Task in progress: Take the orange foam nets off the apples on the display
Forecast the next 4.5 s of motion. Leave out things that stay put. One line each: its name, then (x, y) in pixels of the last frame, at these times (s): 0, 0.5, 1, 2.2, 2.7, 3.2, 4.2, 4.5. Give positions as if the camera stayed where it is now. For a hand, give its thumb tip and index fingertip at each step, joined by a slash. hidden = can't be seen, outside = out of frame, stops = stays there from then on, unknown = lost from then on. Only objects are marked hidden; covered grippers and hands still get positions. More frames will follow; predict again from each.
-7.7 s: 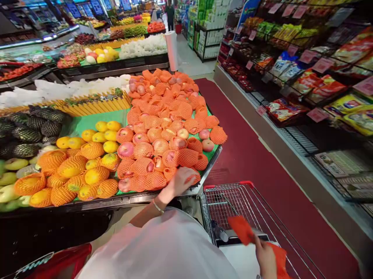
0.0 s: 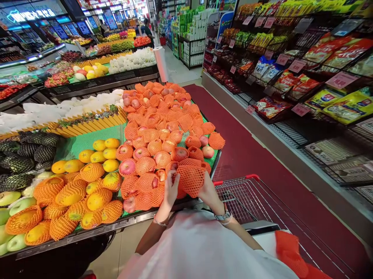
orange foam net: (191, 179) (191, 182) (192, 179) (180, 138) (180, 138) hidden hidden hidden
orange foam net: hidden hidden hidden (315, 250) (333, 237) (302, 217) (220, 163) (226, 153)
red apple: (191, 180) (191, 183) (192, 180) (180, 138) (180, 138) hidden hidden hidden

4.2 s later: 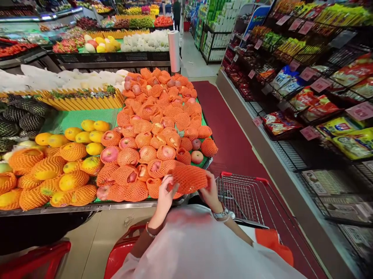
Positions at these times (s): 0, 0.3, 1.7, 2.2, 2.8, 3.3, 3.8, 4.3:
orange foam net: (189, 179) (198, 169) (235, 162) (220, 159) (201, 162) (208, 158) (206, 159) (205, 154)
pale red apple: (197, 157) (197, 157) (206, 150) (211, 162) (200, 164) (206, 160) (206, 160) (203, 155)
left hand: (176, 182)/(175, 183) (186, 178)/(184, 181) (207, 148)/(203, 147) (209, 158)/(208, 156) (186, 158)/(190, 158) (197, 157)/(198, 154) (196, 158)/(193, 156) (206, 162)/(197, 145)
right hand: (198, 181)/(202, 173) (209, 170)/(205, 172) (220, 171)/(219, 159) (209, 168)/(204, 161) (221, 164)/(222, 156) (200, 174)/(202, 157) (205, 161)/(194, 160) (203, 171)/(197, 159)

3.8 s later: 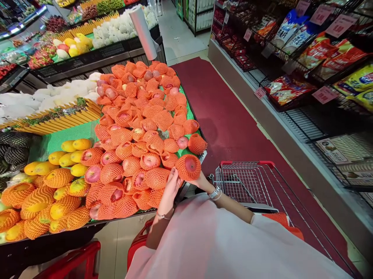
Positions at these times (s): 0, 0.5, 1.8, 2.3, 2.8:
orange foam net: (188, 167) (186, 162) (186, 182) hidden hidden
orange foam net: hidden hidden hidden (205, 193) (155, 202)
pale red apple: (189, 166) (185, 162) (186, 182) hidden hidden
left hand: (177, 168)/(177, 162) (190, 168)/(179, 150) (206, 194)/(210, 182) (192, 203)/(193, 188) (145, 203)/(141, 207)
right hand: (189, 167)/(181, 165) (188, 179)/(182, 164) unknown

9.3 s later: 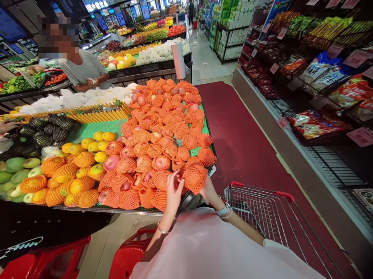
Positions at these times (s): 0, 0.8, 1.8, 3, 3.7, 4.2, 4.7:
orange foam net: hidden hidden hidden (303, 272) (293, 252) (286, 237) (200, 166)
left hand: (184, 180)/(182, 174) (179, 182)/(179, 182) (177, 176)/(181, 172) (186, 145)/(186, 138) (182, 158)/(181, 154) (182, 166)/(182, 161) (191, 173)/(182, 157)

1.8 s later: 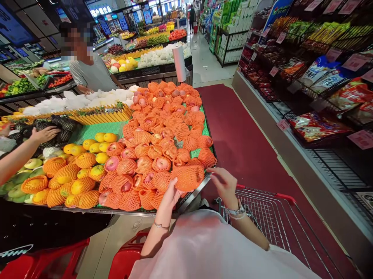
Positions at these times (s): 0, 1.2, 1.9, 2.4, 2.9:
orange foam net: hidden (305, 275) (294, 255) (286, 239) (199, 167)
left hand: (177, 177)/(181, 173) (186, 146)/(186, 139) (182, 159)/(181, 155) (182, 167)/(182, 162) (190, 174)/(182, 158)

